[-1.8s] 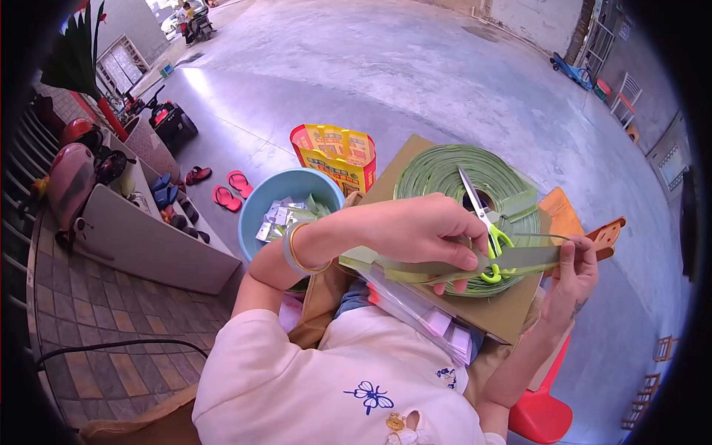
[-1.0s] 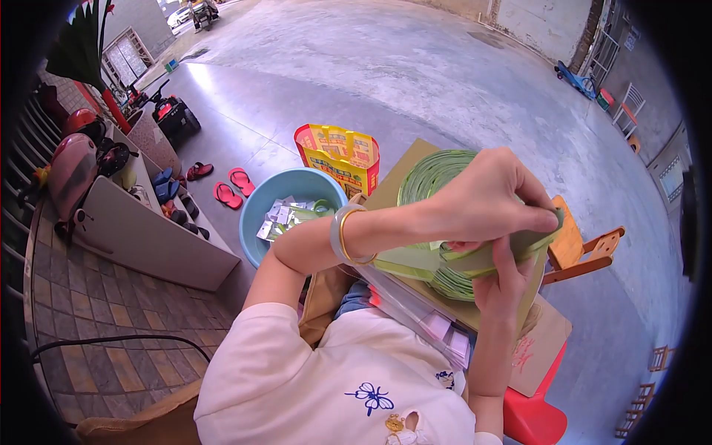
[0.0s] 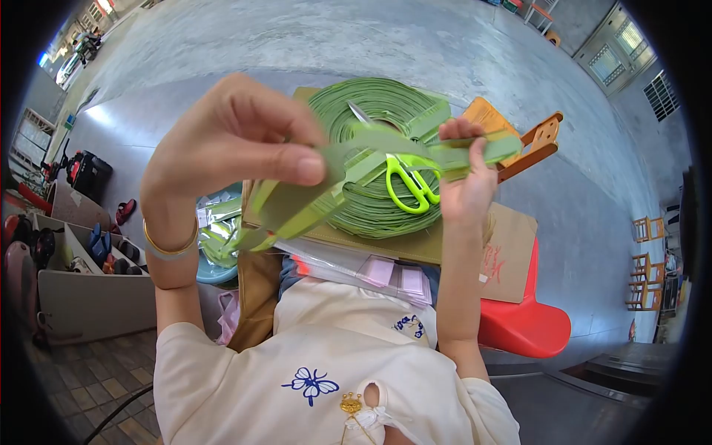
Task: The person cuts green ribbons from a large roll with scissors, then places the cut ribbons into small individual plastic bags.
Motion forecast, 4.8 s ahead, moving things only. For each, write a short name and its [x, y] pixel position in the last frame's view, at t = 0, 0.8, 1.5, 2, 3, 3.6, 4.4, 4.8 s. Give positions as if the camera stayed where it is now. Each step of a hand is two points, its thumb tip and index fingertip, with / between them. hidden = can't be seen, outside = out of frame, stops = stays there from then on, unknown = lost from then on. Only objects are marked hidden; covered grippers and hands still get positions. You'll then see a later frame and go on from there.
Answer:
green ribbon strip: [428, 156] [450, 167] [424, 165] [397, 185] [454, 178] [392, 204] [381, 224] [365, 200]
left hand: [312, 185]/[319, 171] [360, 226]/[364, 222] [400, 266]/[380, 208] [433, 127]/[425, 126] [336, 254]/[359, 242] [392, 168]/[398, 149] [378, 189]/[390, 175] [356, 152]/[366, 154]
right hand: [482, 136]/[469, 125] [494, 136]/[487, 131] [430, 137]/[415, 135] [428, 150]/[370, 148] [468, 144]/[450, 137] [444, 178]/[369, 154] [359, 243]/[342, 239] [369, 219]/[360, 193]

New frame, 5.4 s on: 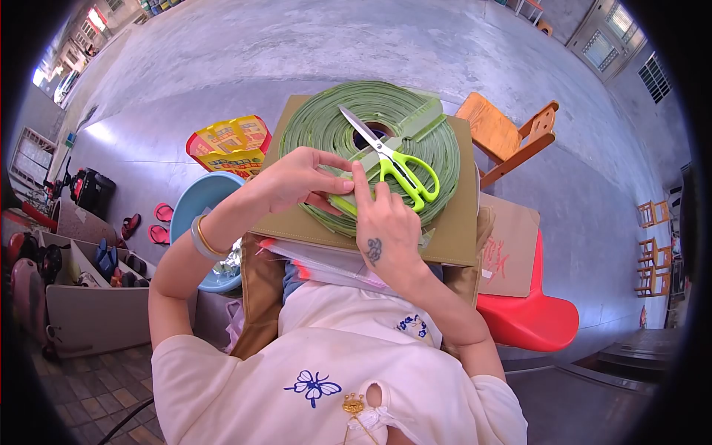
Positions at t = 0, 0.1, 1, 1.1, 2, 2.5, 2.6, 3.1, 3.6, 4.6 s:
green ribbon strip: [343, 205] [340, 206] [354, 218] [354, 221] [404, 195] [410, 195] [409, 199] [413, 197] [432, 181] [375, 211]
left hand: [354, 182]/[354, 170] [346, 187]/[347, 171] [335, 195]/[362, 164] [337, 198]/[367, 171] [367, 245]/[392, 239] [363, 240]/[382, 234] [360, 236]/[377, 230] [372, 227]/[372, 223] [386, 231]/[382, 202] [360, 181]/[374, 162]
right hand: [371, 210]/[365, 166] [365, 210]/[362, 169] [358, 234]/[350, 218] [355, 235]/[346, 220] [415, 182]/[385, 177] [425, 180]/[391, 177] [424, 182]/[390, 181] [425, 183]/[394, 185] [421, 182]/[397, 173] [384, 212]/[365, 234]

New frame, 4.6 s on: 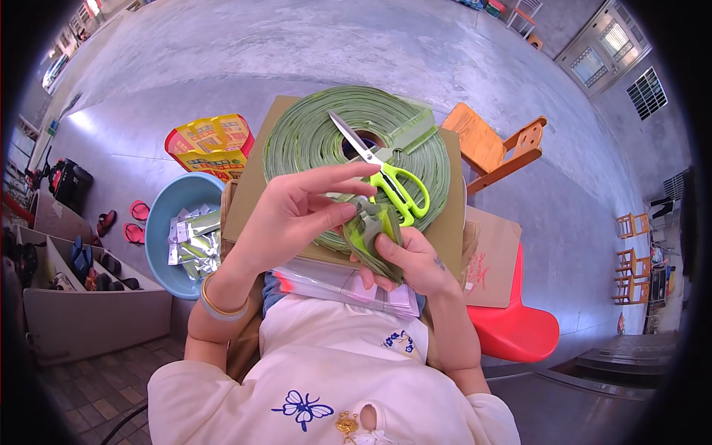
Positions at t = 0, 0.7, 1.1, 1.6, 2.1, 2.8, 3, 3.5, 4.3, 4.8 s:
green ribbon strip: [373, 234] [372, 228] [368, 227] [418, 196] [420, 213] [410, 191] [421, 187] [398, 210] [338, 258] [355, 245]
small clear plastic bag: hidden hidden hidden hidden [337, 279] [373, 223] [369, 211] [339, 142] [322, 168] [309, 174]
left hand: [360, 202]/[377, 183] [348, 224]/[351, 197] [345, 217]/[344, 206] [331, 260]/[333, 245] [309, 280]/[314, 281] [345, 224]/[362, 200] [318, 244]/[343, 215] [311, 214]/[333, 185] [312, 200]/[314, 175] [328, 231]/[351, 192]
right hand: [381, 234]/[357, 254] [369, 230]/[359, 237] [364, 240]/[364, 239] [420, 200]/[404, 215] [423, 218]/[402, 232] [412, 196]/[380, 197] [427, 188]/[394, 188] [405, 207]/[369, 207] [340, 261]/[336, 284] [354, 232]/[340, 250]

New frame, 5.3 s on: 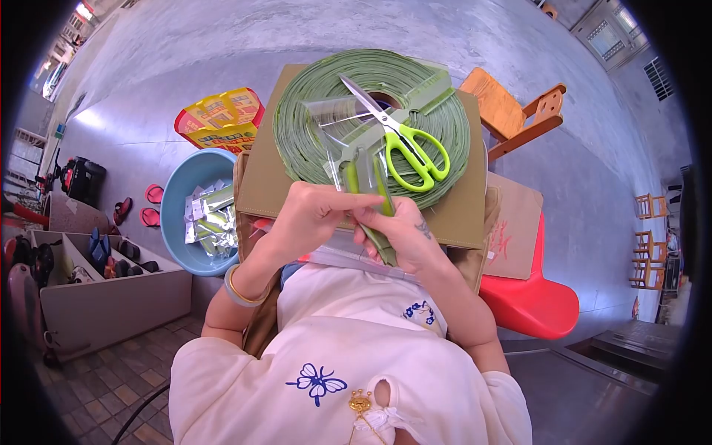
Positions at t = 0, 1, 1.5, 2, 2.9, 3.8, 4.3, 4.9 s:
green ribbon strip: [369, 198] [353, 164] [343, 160] [336, 141] [343, 151] [349, 158] [361, 170] [355, 174]
small clear plastic bag: [347, 150] [333, 135] [329, 145] [334, 139] [342, 153] [348, 161] [358, 165] [354, 167]
left hand: [344, 211]/[378, 194] [347, 209]/[375, 192] [355, 208]/[371, 175] [354, 209]/[341, 151] [354, 217]/[339, 167] [348, 206]/[362, 197] [356, 235]/[351, 229] [337, 229]/[332, 233]
right hand: [359, 204]/[355, 217] [373, 204]/[358, 215] [373, 214]/[370, 186] [351, 211]/[356, 184] [538, 176]/[536, 180] [503, 192]/[506, 183] [384, 229]/[386, 221] [370, 224]/[373, 227]

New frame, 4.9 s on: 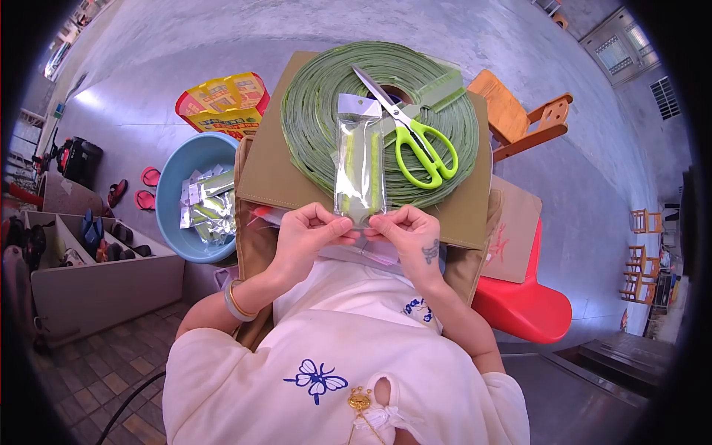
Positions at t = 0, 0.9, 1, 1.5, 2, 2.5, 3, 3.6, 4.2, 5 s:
green ribbon strip: [360, 167] [350, 181] [353, 177] [216, 199] hidden hidden hidden hidden hidden hidden
small clear plastic bag: [360, 159] [346, 166] [351, 160] [214, 196] hidden hidden hidden hidden hidden hidden
green-handled scissors: [399, 117] [399, 117] [399, 117] [401, 119] [555, 120] [517, 123] [547, 137] [555, 147] [438, 221] [397, 219]
green ribbon strip: hidden hidden hidden [372, 137] [383, 125] [129, 58] [280, 183] [291, 205] [333, 113] [338, 170]
left hand: [344, 221]/[337, 225] [354, 228]/[349, 232] [348, 229]/[350, 229] [208, 179]/[194, 170] [390, 129]/[370, 96] [102, 78]/[95, 76] [287, 192]/[278, 152] [276, 218]/[278, 187] [339, 94]/[338, 107] [352, 155]/[349, 161]
right hand: [377, 218]/[380, 222] [375, 217]/[392, 217] [378, 214]/[392, 214] [419, 163]/[435, 149] [522, 143]/[519, 130] [487, 152]/[491, 140] [516, 164]/[519, 152] [519, 170]/[520, 158] [484, 264]/[420, 266] [412, 252]/[391, 257]

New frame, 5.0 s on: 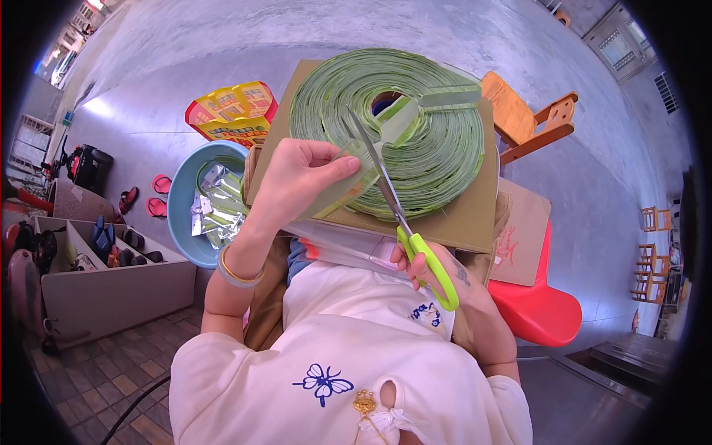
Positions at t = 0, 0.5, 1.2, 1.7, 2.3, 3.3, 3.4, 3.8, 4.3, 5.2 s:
green-handled scissors: [403, 225] [400, 224] [413, 190] [399, 141] stops
green ribbon strip: [343, 178] [339, 182] [249, 188] [74, 241] [460, 123] [407, 83] [405, 101] [488, 89] [435, 82] [475, 100]
left hand: [356, 163]/[354, 169] [355, 162]/[351, 168] [270, 158]/[267, 165] unknown
right hand: [417, 257]/[398, 262] [414, 256]/[400, 264] [415, 222]/[419, 211] [417, 172]/[429, 152] [541, 102]/[530, 95] [534, 53]/[516, 29] [540, 71]/[525, 48] [523, 72]/[478, 46] [422, 80]/[408, 49] [519, 64]/[511, 51]

